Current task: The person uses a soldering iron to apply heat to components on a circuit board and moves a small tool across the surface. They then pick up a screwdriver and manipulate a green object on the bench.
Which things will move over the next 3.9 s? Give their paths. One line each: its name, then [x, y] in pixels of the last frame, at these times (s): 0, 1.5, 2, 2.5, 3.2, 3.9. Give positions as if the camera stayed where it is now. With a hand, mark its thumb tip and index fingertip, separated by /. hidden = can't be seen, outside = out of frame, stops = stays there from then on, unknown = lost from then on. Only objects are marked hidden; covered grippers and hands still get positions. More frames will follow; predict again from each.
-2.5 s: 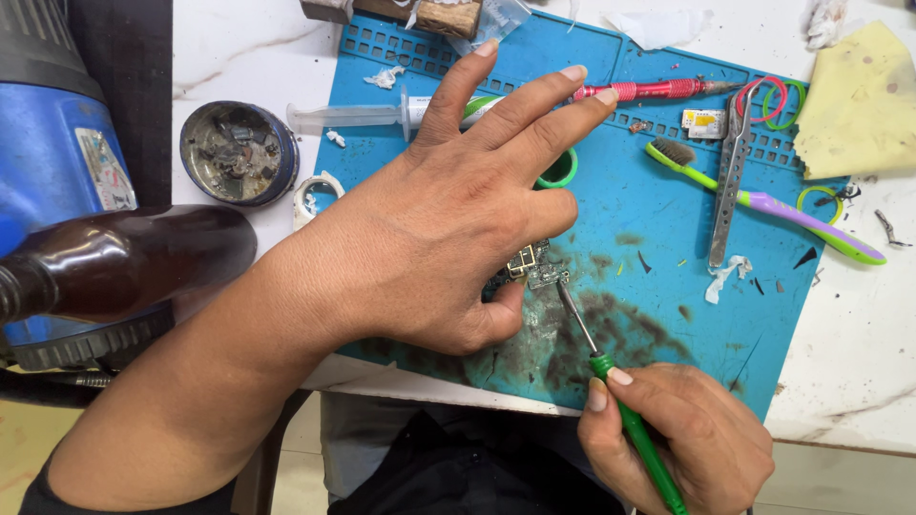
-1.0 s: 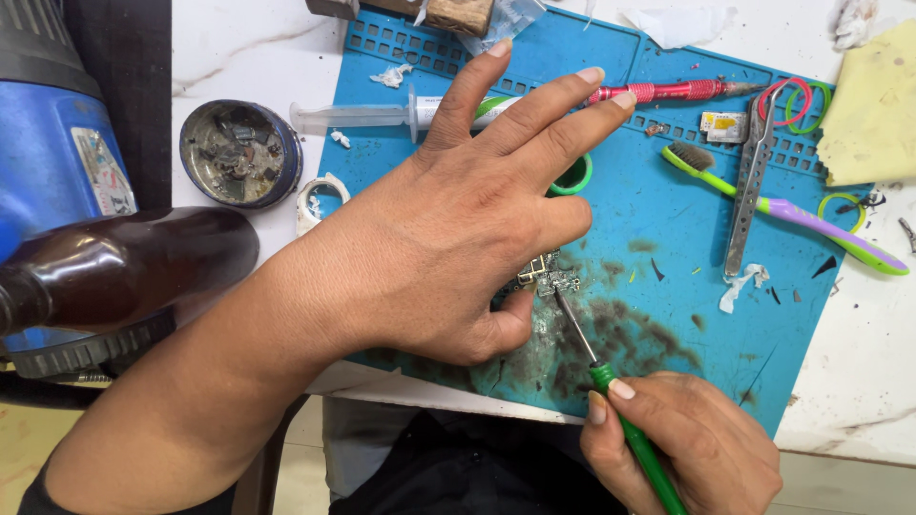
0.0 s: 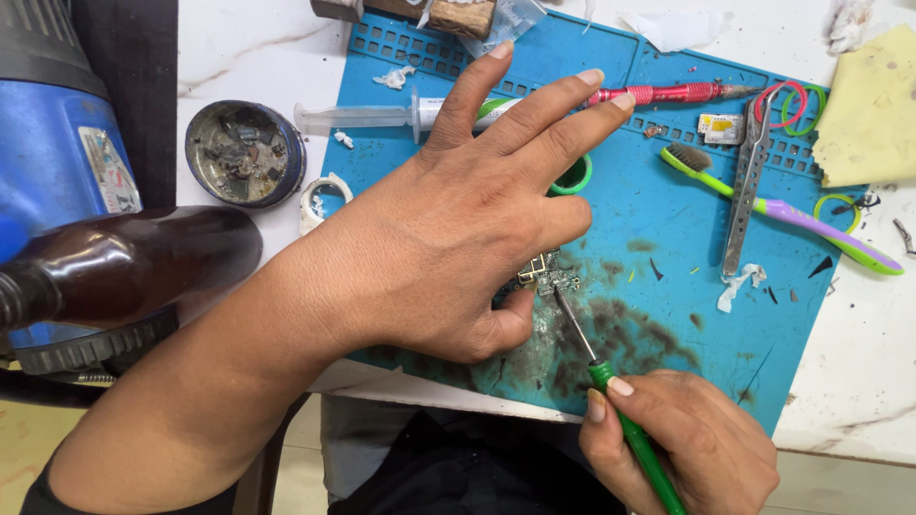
green-handled soldering iron: [611, 393] [612, 395] [619, 392] [613, 393] [607, 392] [641, 389]
right hand: [601, 382]/[623, 376] [600, 385]/[623, 382] [607, 382]/[635, 378] [602, 385]/[624, 382] [595, 380]/[619, 378] [632, 379]/[663, 379]

